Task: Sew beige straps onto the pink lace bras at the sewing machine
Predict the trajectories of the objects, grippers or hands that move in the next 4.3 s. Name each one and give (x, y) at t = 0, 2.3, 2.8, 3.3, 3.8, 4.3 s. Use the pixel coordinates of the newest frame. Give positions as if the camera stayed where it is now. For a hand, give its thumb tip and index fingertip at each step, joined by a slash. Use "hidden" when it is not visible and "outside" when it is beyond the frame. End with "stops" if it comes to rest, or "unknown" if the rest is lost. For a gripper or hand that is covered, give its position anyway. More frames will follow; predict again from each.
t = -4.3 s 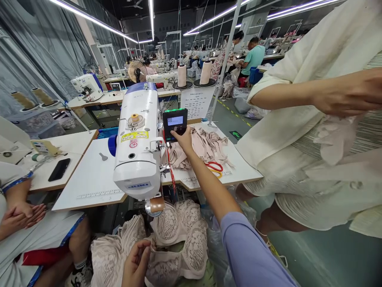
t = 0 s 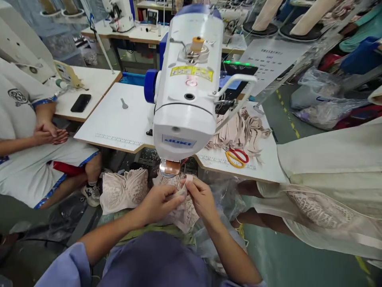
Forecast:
pink lace bra: (181, 209) (174, 182) (171, 186) (169, 187) (186, 217) (168, 206)
beige strap: (184, 187) hidden hidden hidden (208, 173) (198, 183)
left hand: (181, 194)/(176, 202) (154, 166)/(156, 159) (159, 167)/(152, 177) (152, 173)/(149, 179) (169, 219)/(166, 224) (142, 188)/(142, 186)

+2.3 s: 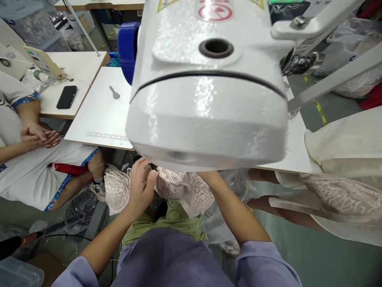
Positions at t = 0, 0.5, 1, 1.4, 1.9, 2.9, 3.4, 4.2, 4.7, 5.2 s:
pink lace bra: (179, 190) (176, 194) (173, 195) (196, 228) (175, 211) (174, 232) (176, 228) (169, 245) (166, 240) (170, 229)
beige strap: hidden hidden hidden (221, 175) (209, 189) (184, 216) (188, 211) (163, 221) (168, 219) (176, 204)
left hand: (153, 171)/(154, 161) (160, 171)/(152, 183) (151, 178)/(149, 185) (176, 230)/(173, 237) (143, 193)/(143, 190) (172, 216)/(170, 220) (169, 213)/(172, 214) (160, 214)/(160, 218) (166, 210)/(169, 210) (165, 206)/(168, 206)

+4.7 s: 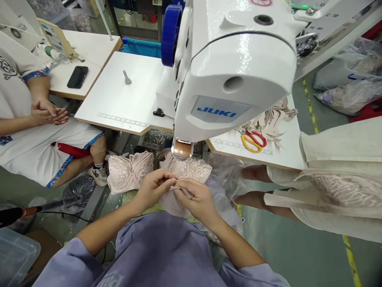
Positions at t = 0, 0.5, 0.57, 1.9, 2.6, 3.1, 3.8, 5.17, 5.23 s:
pink lace bra: (173, 203) (178, 195) (179, 193) (182, 187) (181, 177) (183, 174) (196, 169) (188, 167) (188, 168)
beige strap: (175, 187) (184, 176) (186, 174) (193, 165) (191, 148) (189, 151) hidden hidden hidden
left hand: (175, 181)/(177, 181) (174, 177)/(177, 177) (175, 178)/(177, 177) (180, 167)/(177, 169) (168, 159)/(179, 154) (170, 158)/(181, 152) (175, 156)/(181, 151) (172, 152)/(169, 148) (173, 152)/(171, 152)
right hand: (177, 190)/(172, 189) (186, 178)/(182, 177) (189, 174)/(185, 174) (186, 166)/(185, 169) (187, 155)/(185, 147) unknown

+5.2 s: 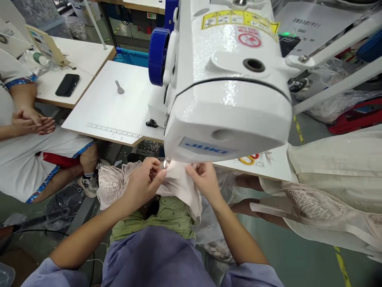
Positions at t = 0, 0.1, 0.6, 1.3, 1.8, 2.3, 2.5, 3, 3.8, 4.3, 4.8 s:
pink lace bra: (181, 186) (181, 187) (134, 222) (151, 212) (163, 214) (170, 218) (162, 220) (157, 220) (153, 214) (159, 213) (167, 212)
red and yellow scissors: (248, 159) (248, 159) (248, 159) (248, 159) (248, 159) (242, 155) (239, 178) (166, 211) (164, 210) (181, 212) (231, 154)
beige strap: hidden hidden (138, 184) (150, 190) hidden hidden hidden hidden hidden hidden hidden
left hand: (164, 170)/(161, 165) (165, 171)/(163, 170) (126, 186)/(129, 194) (143, 186)/(144, 193) (153, 186)/(152, 193) (157, 190)/(156, 198) (152, 187)/(155, 193) (154, 192)/(157, 198) (153, 188)/(153, 194) (148, 184)/(149, 188) (147, 182)/(150, 182)
right hand: (187, 165)/(189, 160) (187, 169)/(188, 166) (135, 206)/(134, 190) (149, 196)/(148, 191) (155, 193)/(151, 192) (245, 159)/(246, 151) (237, 187)/(241, 179) (170, 215)/(172, 200) (168, 216)/(168, 201) (185, 214)/(184, 203) (228, 159)/(229, 151)

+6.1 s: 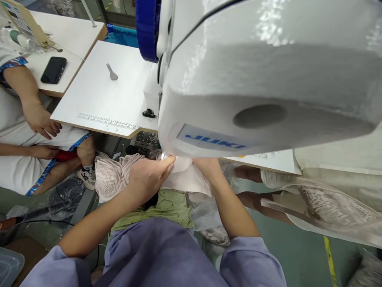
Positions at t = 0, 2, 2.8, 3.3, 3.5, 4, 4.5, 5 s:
pink lace bra: (185, 177) (188, 180) (183, 189) (174, 214) (171, 218) (168, 250) (181, 215) (177, 232)
beige strap: hidden hidden hidden (195, 218) (192, 226) (167, 245) (183, 225) (194, 212)
left hand: (171, 164)/(172, 160) (175, 165)/(175, 168) (170, 171)/(172, 168) (175, 204)/(173, 203) (172, 205)/(170, 205) outside unknown
right hand: (186, 146)/(187, 145) (186, 145)/(182, 141) (192, 156)/(183, 155) (180, 223)/(177, 227) (178, 229)/(176, 233) (190, 210)/(180, 202) (184, 218)/(195, 223) (249, 108)/(250, 106)

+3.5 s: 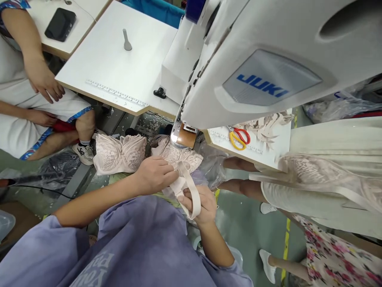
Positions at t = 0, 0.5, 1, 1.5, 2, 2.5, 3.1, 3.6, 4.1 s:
pink lace bra: (174, 186) (166, 213) (180, 188) (174, 201) (172, 186) (157, 199) (163, 197) (169, 199) (175, 198)
beige strap: (193, 193) (171, 202) (184, 193) (192, 186) (185, 172) hidden hidden hidden hidden
beige strap: hidden hidden hidden (260, 106) (265, 124) (190, 177) (219, 157) (177, 172) (183, 167)
left hand: (177, 174)/(173, 176) (165, 231)/(155, 234) unknown
right hand: (179, 195)/(178, 197) (185, 188)/(178, 180) (183, 191)/(191, 196) (259, 102)/(259, 100) (256, 125)/(249, 128) (175, 180)/(174, 180) (225, 144)/(222, 146) (192, 169)/(180, 163) (184, 173)/(170, 170)

